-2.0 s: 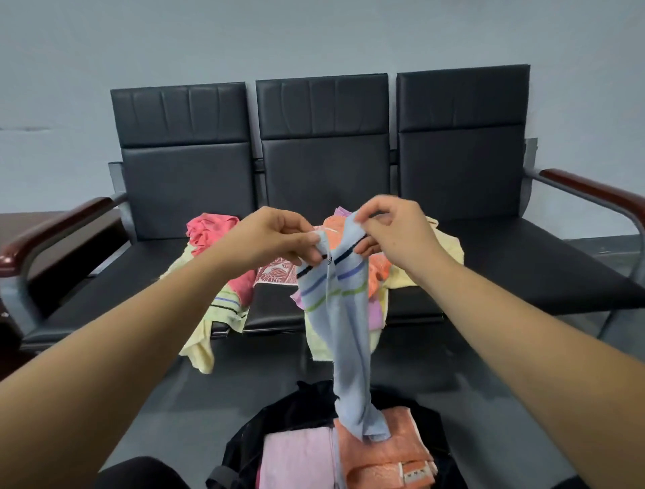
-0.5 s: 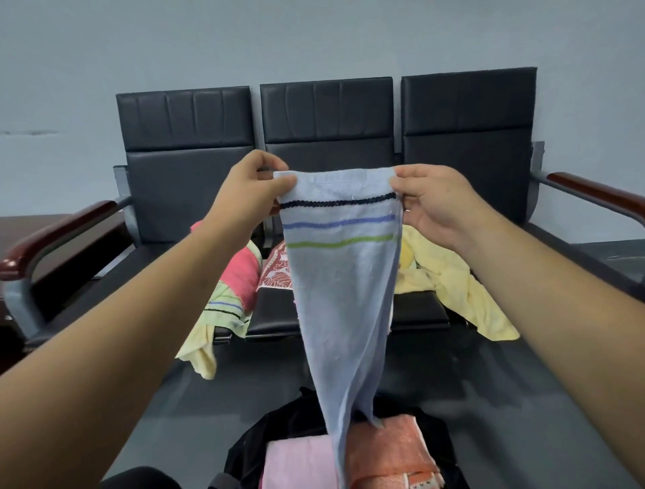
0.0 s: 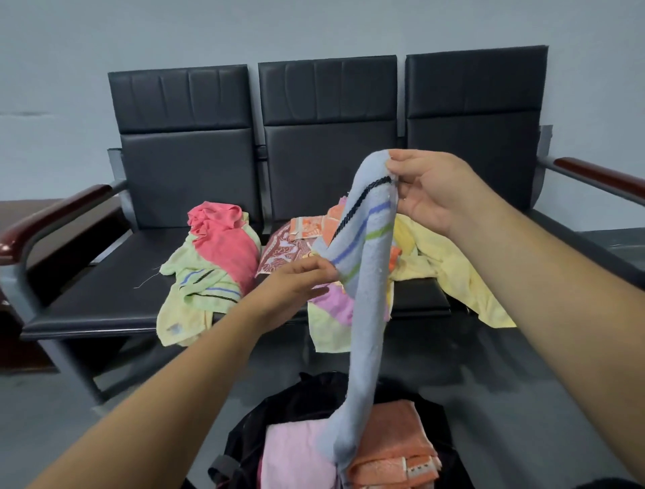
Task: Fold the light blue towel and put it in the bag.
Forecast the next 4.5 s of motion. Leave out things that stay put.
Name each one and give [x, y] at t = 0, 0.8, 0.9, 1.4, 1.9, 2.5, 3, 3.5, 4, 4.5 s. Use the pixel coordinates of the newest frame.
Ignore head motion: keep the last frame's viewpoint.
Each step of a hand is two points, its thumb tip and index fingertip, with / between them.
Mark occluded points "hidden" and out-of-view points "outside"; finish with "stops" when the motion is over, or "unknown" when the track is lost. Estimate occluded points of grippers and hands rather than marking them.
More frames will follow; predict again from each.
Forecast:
light blue striped towel: [368, 277] [353, 320] [351, 317] [364, 309] [369, 316] [344, 316] [362, 301] [351, 311] [351, 313] [363, 304]
left hand: [337, 278]/[336, 280] [335, 247]/[361, 254] [321, 238]/[353, 241] [352, 284]/[360, 285] [338, 269]/[351, 268] [340, 269]/[344, 258] [337, 263]/[351, 264] [324, 278]/[332, 272] [319, 266]/[328, 270] [322, 262]/[327, 263]
right hand: [387, 171]/[376, 162] [394, 229]/[386, 229] [396, 233]/[375, 247] [367, 245]/[361, 244] [393, 248]/[390, 245] [369, 260]/[356, 254] [395, 240]/[376, 237] [386, 259]/[376, 253] [389, 258]/[384, 253] [387, 265]/[402, 266]

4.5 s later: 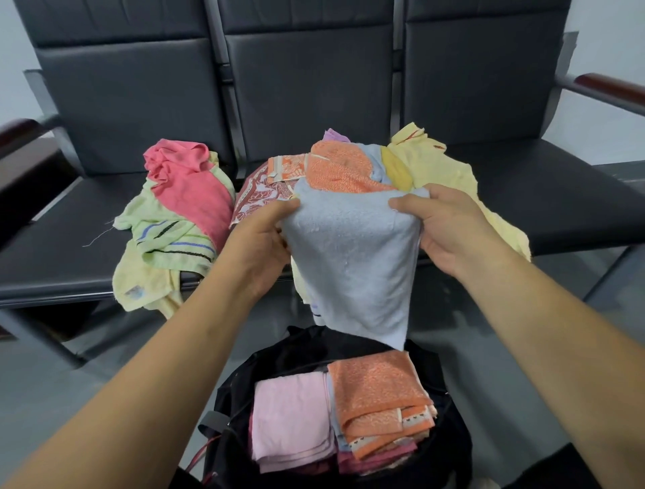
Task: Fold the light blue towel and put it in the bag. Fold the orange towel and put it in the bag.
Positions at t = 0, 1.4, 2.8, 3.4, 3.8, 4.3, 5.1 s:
light blue striped towel: [358, 257] [325, 296] [353, 274] [345, 256] [324, 250] [287, 339] [286, 415]
left hand: [303, 206]/[310, 206] [317, 213]/[322, 212] [307, 235]/[319, 228] [299, 239]/[304, 234] [267, 221]/[275, 208] [252, 328]/[253, 308] [261, 286]/[265, 290]
right hand: [388, 206]/[408, 207] [339, 221]/[351, 214] [384, 220]/[370, 212] [379, 224]/[374, 214] [364, 211]/[362, 198] [312, 322]/[318, 298] [317, 277]/[314, 276]

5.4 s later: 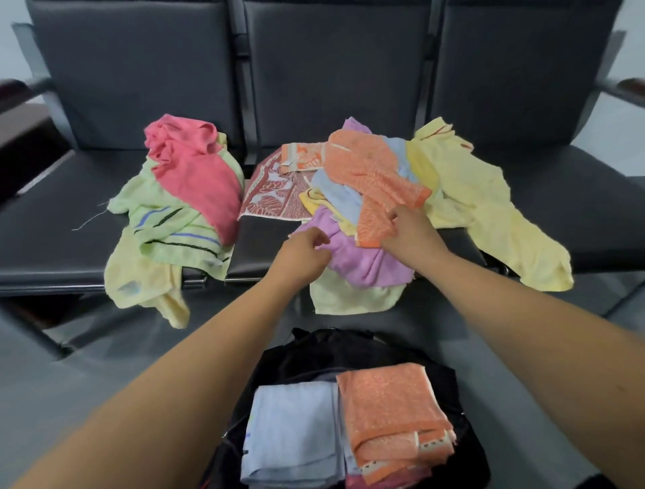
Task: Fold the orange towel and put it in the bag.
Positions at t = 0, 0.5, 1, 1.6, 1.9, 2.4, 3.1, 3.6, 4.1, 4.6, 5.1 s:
orange leaf-patterned towel: [368, 176] [371, 163] [373, 241] [329, 297] [349, 227] [387, 73] [377, 264] [440, 297] [410, 366] [424, 299] [392, 289]
left hand: [324, 249]/[328, 242] [381, 225]/[376, 196] [358, 218]/[375, 237] [248, 225]/[252, 251] [203, 126]/[216, 174] unknown
right hand: [383, 234]/[387, 218] [388, 217]/[389, 228] [393, 305]/[432, 302] [441, 304]/[444, 312] [519, 206]/[486, 204] unknown

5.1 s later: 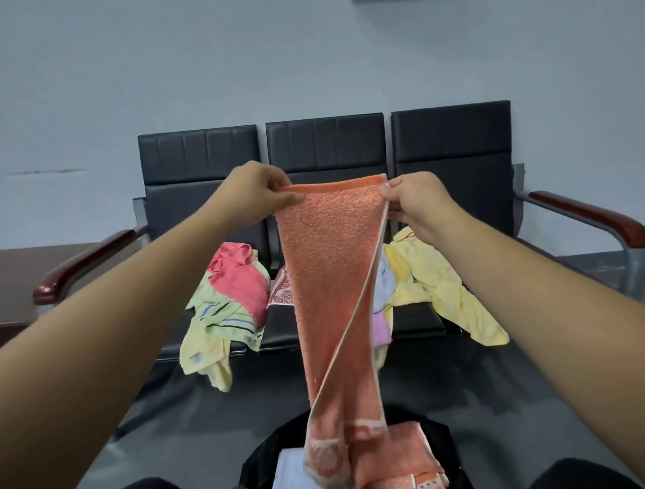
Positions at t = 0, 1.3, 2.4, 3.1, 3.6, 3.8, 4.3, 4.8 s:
orange leaf-patterned towel: [338, 318] [348, 324] [339, 327] [338, 319] [349, 337] [349, 323] [348, 321] [345, 317]
left hand: [304, 195]/[293, 200] [314, 240]/[337, 247] [314, 278]/[331, 278] [301, 273]/[313, 274] [302, 291]/[310, 300] [311, 291]/[314, 272] [302, 286]/[305, 293] [301, 285]/[305, 286]
right hand: [378, 196]/[375, 201] [373, 230]/[351, 251] [363, 273]/[342, 282] [369, 266]/[355, 270] [357, 285]/[355, 290] [381, 257]/[368, 260] [371, 273]/[364, 276] [375, 273]/[374, 274]

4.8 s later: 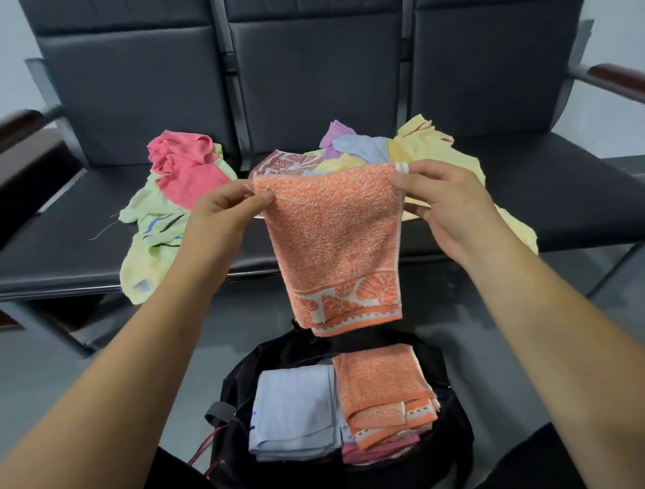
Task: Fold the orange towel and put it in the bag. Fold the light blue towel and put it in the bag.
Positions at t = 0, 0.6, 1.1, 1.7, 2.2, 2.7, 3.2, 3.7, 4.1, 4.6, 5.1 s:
orange leaf-patterned towel: [338, 247] [341, 245] [327, 261] [362, 276] [360, 264] [389, 313] [396, 384] [389, 389] stops
plain light blue towel: [363, 149] [363, 149] [363, 149] [363, 149] [363, 149] [363, 149] [363, 149] [363, 149] [363, 149] [349, 182] [330, 152]
left hand: [269, 196]/[275, 198] [304, 227]/[292, 175] [289, 195]/[292, 199] [312, 218]/[305, 213] [313, 236]/[316, 216] [344, 264]/[337, 277] [357, 347]/[342, 351] [350, 377]/[348, 379] [333, 334]/[328, 342] [319, 264]/[316, 238] [335, 201]/[307, 175]
right hand: [388, 178]/[387, 180] [366, 200]/[386, 141] [355, 238]/[350, 221] [383, 200]/[384, 196] [381, 238]/[383, 224] [412, 280]/[416, 273] [413, 349]/[421, 349] [409, 371]/[413, 369] [398, 328]/[408, 331] [363, 228]/[365, 214] [377, 158]/[379, 175]

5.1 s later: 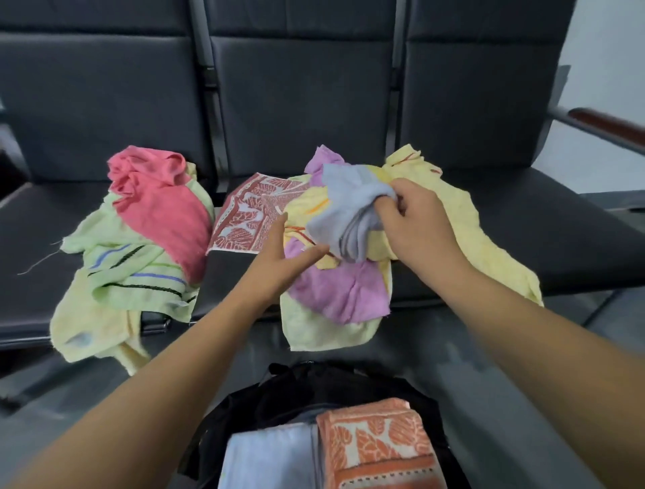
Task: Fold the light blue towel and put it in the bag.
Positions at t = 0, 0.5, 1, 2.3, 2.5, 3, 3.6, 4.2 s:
plain light blue towel: [350, 207] [342, 287] [320, 343] [199, 191] [167, 304] [277, 308] [281, 287] [280, 365]
left hand: [331, 244]/[295, 209] [310, 238]/[337, 244] [318, 309]/[303, 284] unknown
right hand: [383, 196]/[385, 217] [392, 277]/[422, 289] [339, 293]/[340, 303] unknown

